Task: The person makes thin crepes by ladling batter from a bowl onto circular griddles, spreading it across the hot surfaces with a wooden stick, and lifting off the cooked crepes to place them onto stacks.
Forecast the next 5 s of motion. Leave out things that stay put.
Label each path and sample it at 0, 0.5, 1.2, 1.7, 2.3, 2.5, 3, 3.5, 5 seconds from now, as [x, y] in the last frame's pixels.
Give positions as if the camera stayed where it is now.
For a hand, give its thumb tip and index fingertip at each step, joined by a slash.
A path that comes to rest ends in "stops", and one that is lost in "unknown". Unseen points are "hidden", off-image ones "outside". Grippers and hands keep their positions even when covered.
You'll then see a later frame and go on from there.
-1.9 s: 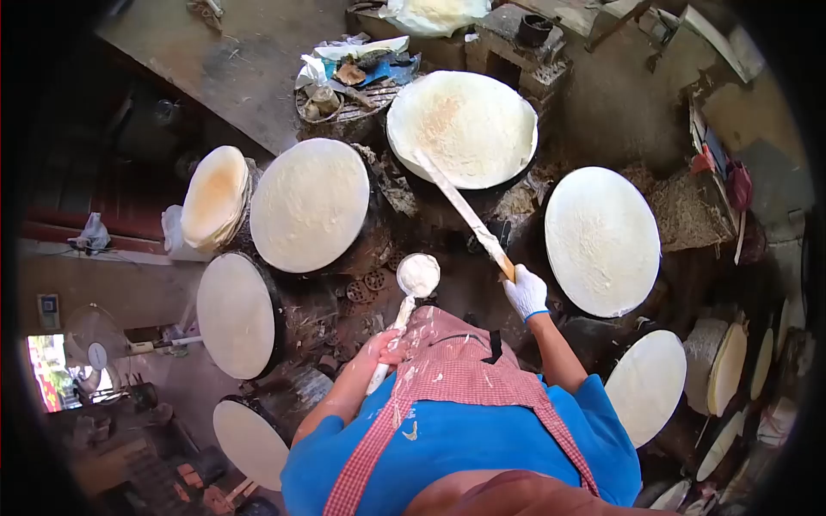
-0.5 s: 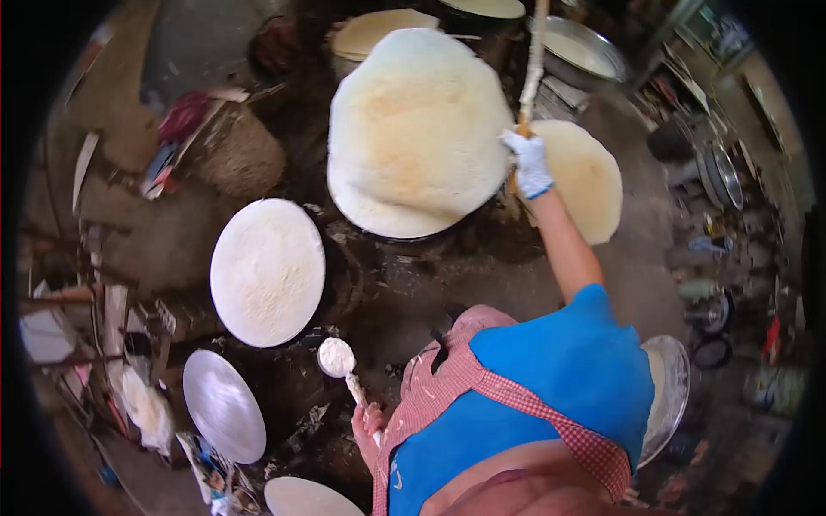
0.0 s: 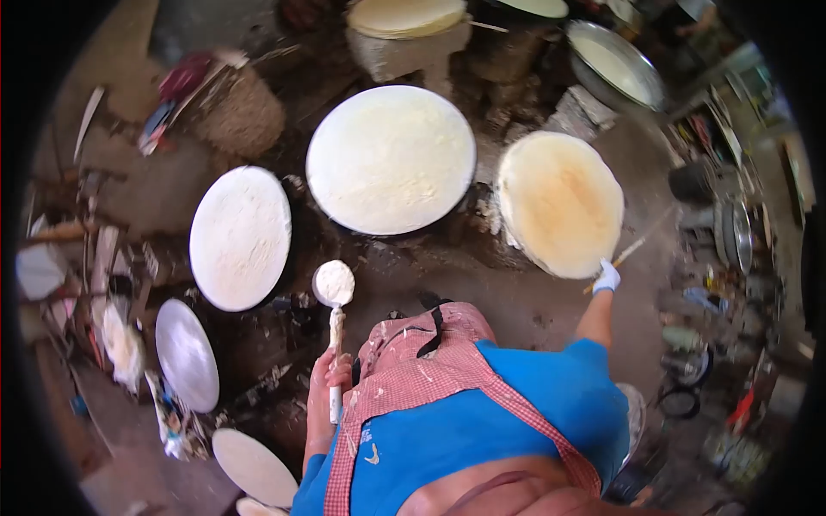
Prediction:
metal ladle with batter-coated handle: [337, 325] [310, 390] [305, 410] [297, 387] [301, 396] [297, 402] [262, 400] [265, 387] [420, 438]
long flat wooden stick: [630, 250] [303, 258] [262, 230] [331, 270] [295, 304] [254, 310] [157, 224] [190, 34] [259, 282]
thin round pale crepe: [240, 239] [240, 239] [240, 239] [240, 239] [240, 239] [238, 235] [219, 214] [219, 107] hidden
left hand: [333, 348]/[345, 332] [321, 403]/[324, 408] [318, 422]/[325, 432] [305, 399]/[310, 405] [314, 408]/[318, 413] [307, 417]/[312, 422] [267, 408]/[272, 414] [274, 398]/[278, 408] [433, 429]/[446, 430]
right hand: [602, 258]/[603, 261] [366, 278]/[367, 269] [314, 259]/[320, 246] [398, 297]/[402, 281] [344, 272]/[338, 267] [277, 269]/[265, 268] [200, 199]/[200, 192] [229, 78]/[235, 72] [323, 265]/[321, 257]

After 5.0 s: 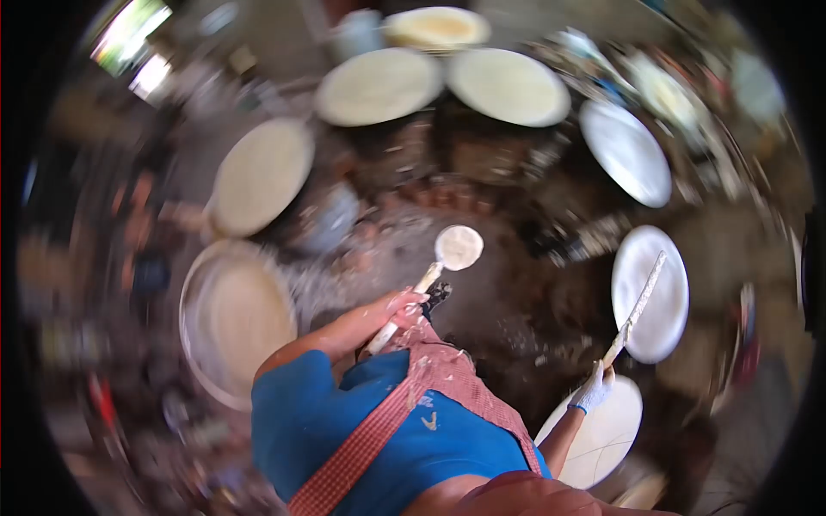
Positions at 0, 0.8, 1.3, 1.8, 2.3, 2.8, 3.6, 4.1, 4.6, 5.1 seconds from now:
metal ladle with batter-coated handle: [429, 277] [279, 370] [228, 359] [89, 360] [225, 219] [573, 134] [643, 88] [566, 109] stops
long flat wooden stick: [638, 311] [260, 331] [266, 323] [125, 265] [305, 201] [621, 216] [657, 170] [639, 155] [633, 141] [662, 156]
left hand: [424, 296]/[413, 305] [285, 374]/[285, 372] [227, 357]/[235, 367] [113, 369]/[99, 363] [238, 258]/[235, 247] [562, 140]/[566, 143] [627, 103]/[637, 87] [547, 116]/[558, 105] stops
right hand: [601, 360]/[603, 361] [266, 317]/[272, 307] [291, 317]/[299, 304] [181, 263]/[184, 254] [368, 234]/[376, 230] [625, 283]/[625, 295] [646, 199]/[650, 201] [625, 169]/[626, 175] [639, 170]/[640, 170] [667, 183]/[664, 184]

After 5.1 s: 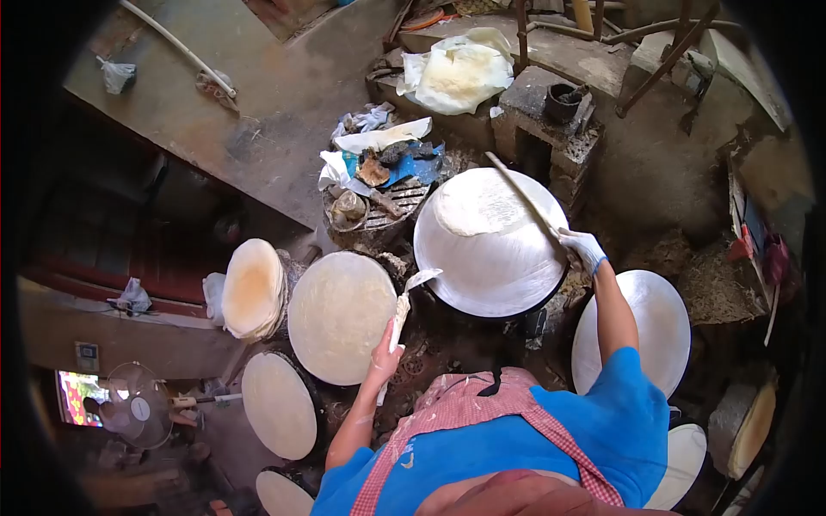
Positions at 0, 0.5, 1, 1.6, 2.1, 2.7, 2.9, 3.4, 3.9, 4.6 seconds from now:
metal ladle with batter-coated handle: [401, 310] [401, 334] [403, 373] [398, 384] [386, 398] [374, 424] [373, 428] [392, 410] [405, 401] [376, 391]
long flat wooden stick: [528, 204] [486, 234] [485, 255] [505, 274] [562, 313] [505, 311] [484, 314] [537, 282] [545, 209] [521, 271]
left hand: [396, 345]/[389, 317] [410, 375]/[399, 351] [407, 407]/[405, 390] [405, 419]/[403, 402] [384, 432]/[383, 413] [369, 455]/[370, 433] [367, 461]/[370, 439] [383, 441]/[388, 438] [394, 433]/[398, 431] [366, 412]/[365, 427]
right hand: [561, 238]/[558, 231] [541, 255]/[533, 248] [543, 262]/[535, 254] [576, 268]/[565, 262] [626, 350]/[620, 339] [506, 359]/[514, 348] [500, 362]/[505, 354] [543, 340]/[547, 333] [553, 249]/[560, 244] [536, 326]/[544, 314]

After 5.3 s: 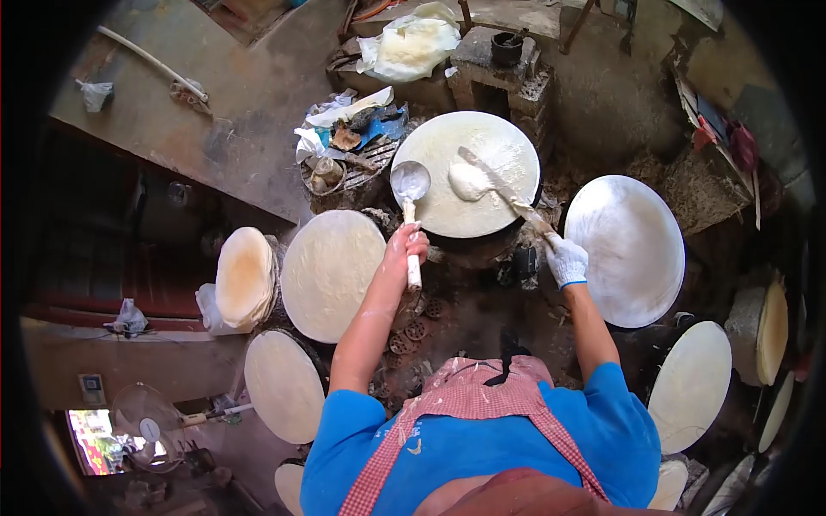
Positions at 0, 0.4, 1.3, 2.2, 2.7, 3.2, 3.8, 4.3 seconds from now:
metal ladle with batter-coated handle: [409, 215] [419, 242] [420, 505] outside hidden outside [498, 406] [631, 231]
long flat wooden stick: [508, 196] [488, 232] [368, 430] outside outside outside [581, 384] [662, 305]
left hand: [416, 222]/[411, 231] [429, 254]/[428, 260] [431, 506]/[436, 508] outside unknown
right hand: [546, 242]/[550, 238] [523, 289]/[530, 278] [428, 422]/[432, 420] outside outside outside [621, 433]/[629, 426] [647, 357]/[654, 349]

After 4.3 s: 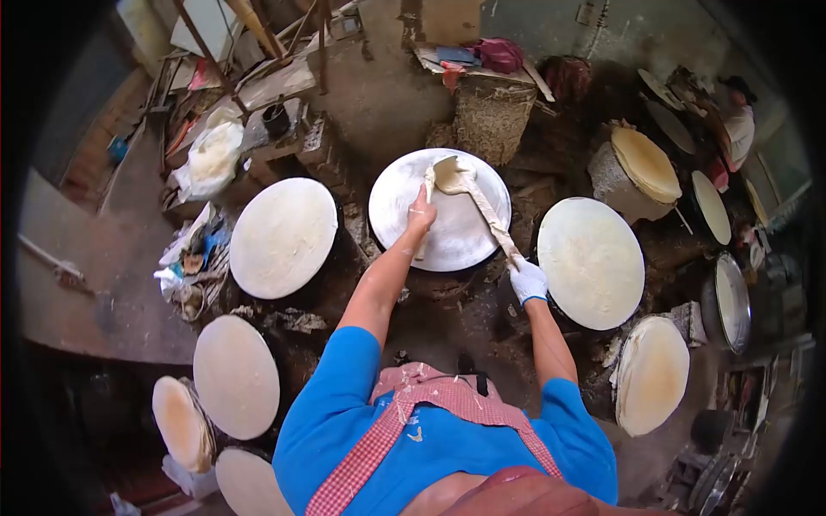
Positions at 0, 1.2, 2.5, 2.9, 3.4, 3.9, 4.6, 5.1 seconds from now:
metal ladle with batter-coated handle: [427, 190] [175, 270] [399, 276] [399, 282] [374, 343] [346, 356] [334, 374] [371, 354]
long flat wooden stick: [492, 221] [478, 192] [432, 197] [422, 198] [419, 227] [456, 274] [480, 254] [482, 223]
left hand: [428, 209]/[421, 184] [247, 306]/[222, 238] [395, 315]/[385, 286] [394, 320]/[386, 291] [387, 376]/[370, 355] [351, 390]/[343, 366] [333, 414]/[340, 401] [367, 379]/[365, 393]
right hand: [514, 268]/[516, 258] [488, 233]/[488, 227] [481, 206]/[471, 204] [478, 199]/[469, 198] [482, 211]/[472, 209] [478, 320]/[483, 308] [496, 299]/[500, 294] [493, 261]/[497, 256]

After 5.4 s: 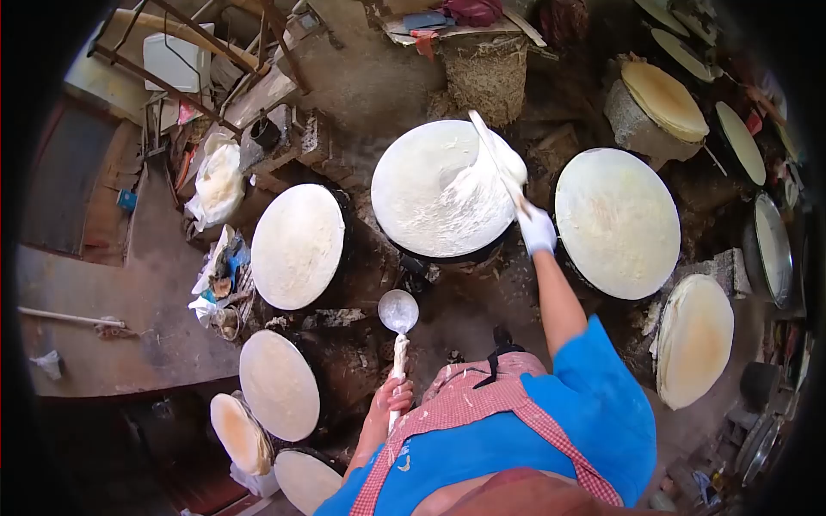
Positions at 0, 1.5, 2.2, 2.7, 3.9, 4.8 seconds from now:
metal ladle with batter-coated handle: [400, 348] [383, 256] [401, 316] [410, 421] outside [454, 483]
long flat wooden stick: [499, 165] [483, 215] [450, 261] [383, 273] outside [498, 360]
left hand: [395, 376]/[395, 388] [394, 265]/[384, 267] [402, 331]/[402, 333] [429, 426]/[420, 419] outside [465, 503]/[467, 509]
right hand: [519, 210]/[524, 200] [527, 256]/[533, 250] [506, 313]/[509, 306] [458, 288]/[463, 282] [425, 501]/[413, 504] [563, 378]/[561, 372]

